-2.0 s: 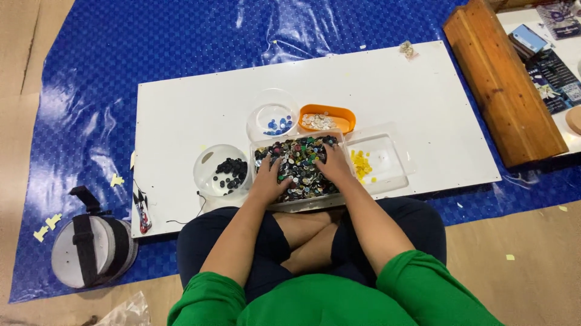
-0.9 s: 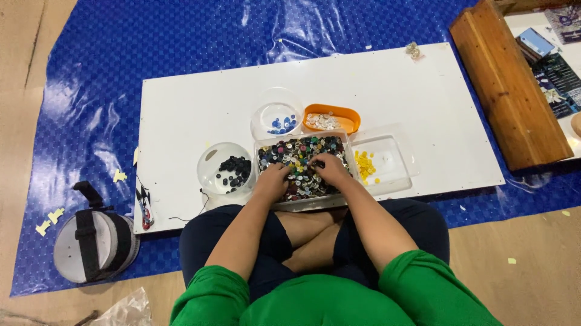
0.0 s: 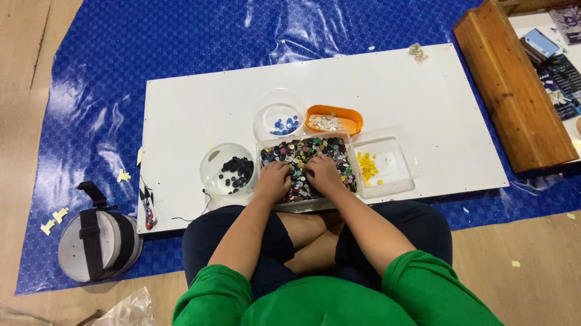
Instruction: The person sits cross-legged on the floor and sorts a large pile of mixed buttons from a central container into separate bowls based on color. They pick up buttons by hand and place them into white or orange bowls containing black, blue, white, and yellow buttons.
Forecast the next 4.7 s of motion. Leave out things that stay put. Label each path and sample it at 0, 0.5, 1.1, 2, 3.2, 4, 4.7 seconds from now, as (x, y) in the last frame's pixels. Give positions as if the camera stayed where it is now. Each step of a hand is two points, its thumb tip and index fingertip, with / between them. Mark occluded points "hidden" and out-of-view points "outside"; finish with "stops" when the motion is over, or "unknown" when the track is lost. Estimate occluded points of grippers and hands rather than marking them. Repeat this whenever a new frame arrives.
small yellow button: (304, 168) (343, 145) (373, 160) hidden hidden hidden hidden
small blue button: hidden hidden hidden hidden (298, 165) (291, 135) hidden
left hand: (289, 177)/(289, 171) (289, 176)/(292, 166) (290, 176)/(293, 167) (291, 173)/(292, 163) (295, 182)/(290, 165) (297, 190)/(296, 173) (296, 185)/(295, 173)
right hand: (305, 172)/(304, 169) (345, 148)/(341, 149) (369, 160)/(383, 161) (370, 141)/(374, 144) (300, 165)/(297, 163) (290, 135)/(294, 139) (307, 156)/(307, 159)

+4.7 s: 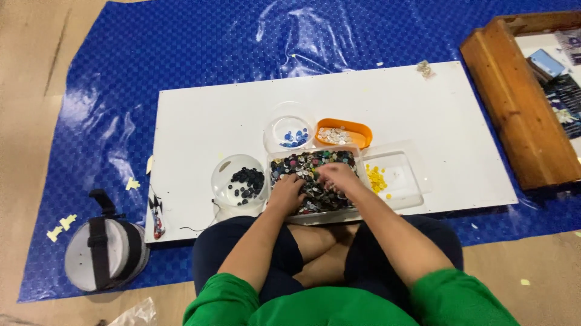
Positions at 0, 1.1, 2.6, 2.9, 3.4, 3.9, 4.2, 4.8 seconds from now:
left hand: (304, 196)/(304, 183) (308, 206)/(304, 184) (304, 193)/(302, 184) (299, 191)/(298, 184) (290, 187)/(293, 180) (299, 187)/(299, 184) (298, 186)/(296, 185) (267, 172)/(268, 168)
right hand: (318, 168)/(317, 170) (318, 203)/(312, 188) (330, 184)/(325, 181) (319, 191)/(315, 181) (316, 189)/(315, 186) (317, 190)/(317, 189) (317, 188)/(319, 187) (342, 156)/(337, 157)

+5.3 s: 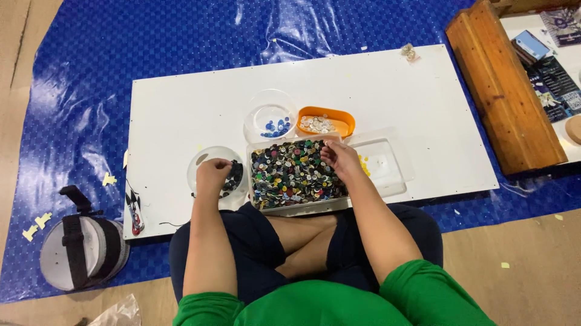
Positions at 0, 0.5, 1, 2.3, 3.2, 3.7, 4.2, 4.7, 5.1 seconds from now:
small white button: (325, 142) (337, 128) hidden hidden hidden hidden hidden hidden hidden
left hand: (230, 169)/(231, 165) (246, 164)/(244, 166) (289, 178)/(291, 175) (285, 179)/(290, 172) (288, 175)/(288, 174) (284, 176)/(286, 168) (286, 173)/(285, 169) (301, 171)/(300, 165) (303, 170)/(302, 167)
right hand: (331, 140)/(327, 141) (338, 127)/(338, 128) (335, 132)/(337, 134) (306, 177)/(298, 163) (311, 176)/(307, 174) (310, 176)/(309, 174) (312, 173)/(313, 173) (315, 163)/(315, 165) (318, 160)/(315, 161)

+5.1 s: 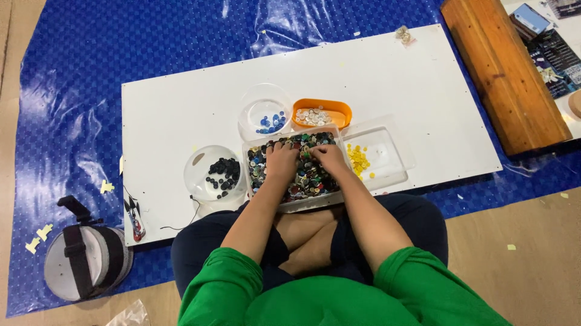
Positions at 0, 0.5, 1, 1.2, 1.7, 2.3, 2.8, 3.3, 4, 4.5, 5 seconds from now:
small black button: hidden hidden (302, 145) (301, 148) (229, 161) (228, 161) hidden hidden hidden hidden hidden
small yellow button: hidden (311, 150) (315, 146) (314, 145) (311, 143) (340, 136) hidden hidden hidden hidden hidden
left hand: (297, 161)/(295, 157) (302, 155)/(299, 158) (303, 151)/(302, 151) (299, 148)/(301, 146) (229, 163)/(228, 164) (230, 165)/(226, 171) (284, 185)/(281, 164) (285, 190)/(278, 161) (280, 178)/(279, 174) (282, 182)/(276, 164) (280, 183)/(279, 168)
right hand: (311, 150)/(308, 150) (311, 150)/(308, 150) (313, 145)/(312, 147) (314, 143)/(312, 144) (314, 142)/(311, 142) (339, 136)/(340, 132) (314, 150)/(315, 135) (291, 181)/(288, 157) (289, 174)/(287, 170) (293, 168)/(295, 168) (302, 155)/(299, 159)

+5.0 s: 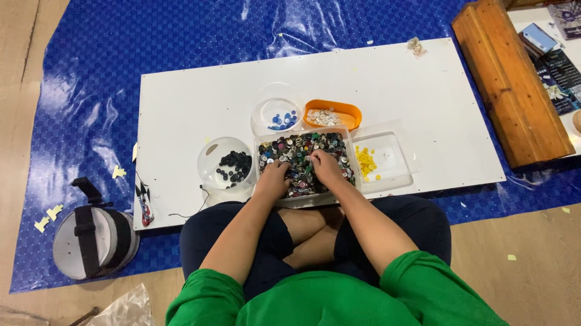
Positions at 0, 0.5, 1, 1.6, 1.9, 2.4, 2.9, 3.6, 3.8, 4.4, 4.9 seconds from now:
left hand: (290, 181)/(290, 166) (288, 171)/(287, 165) (288, 166)/(290, 158) (269, 161)/(269, 160) (270, 163)/(270, 164) (276, 160)/(275, 161) (290, 170)/(295, 167) (269, 160)/(269, 159) (268, 159)/(269, 160) (286, 163)/(285, 162) (296, 165)/(295, 164)

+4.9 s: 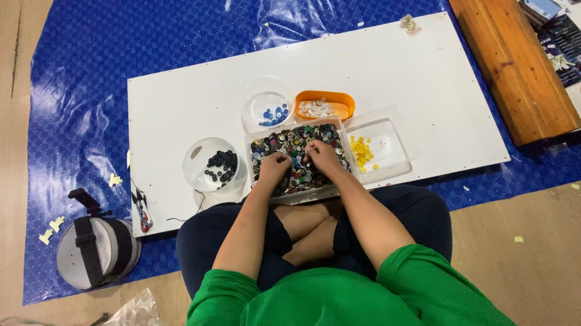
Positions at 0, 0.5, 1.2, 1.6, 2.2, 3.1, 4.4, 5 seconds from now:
small white button: (308, 149) (307, 150) (316, 130) (319, 123) (321, 116) hidden hidden hidden
left hand: (290, 160)/(290, 159) (272, 138)/(273, 139) (270, 130)/(270, 133) (273, 134)/(271, 133) (273, 136)/(271, 134) (236, 174)/(231, 155) (294, 167)/(294, 158) (287, 158)/(287, 156)
right hand: (305, 149)/(303, 150) (306, 149)/(305, 151) (313, 134)/(315, 133) (326, 124)/(323, 123) (320, 118)/(322, 115) (305, 180)/(308, 161) (297, 158)/(295, 158) (302, 145)/(301, 148)

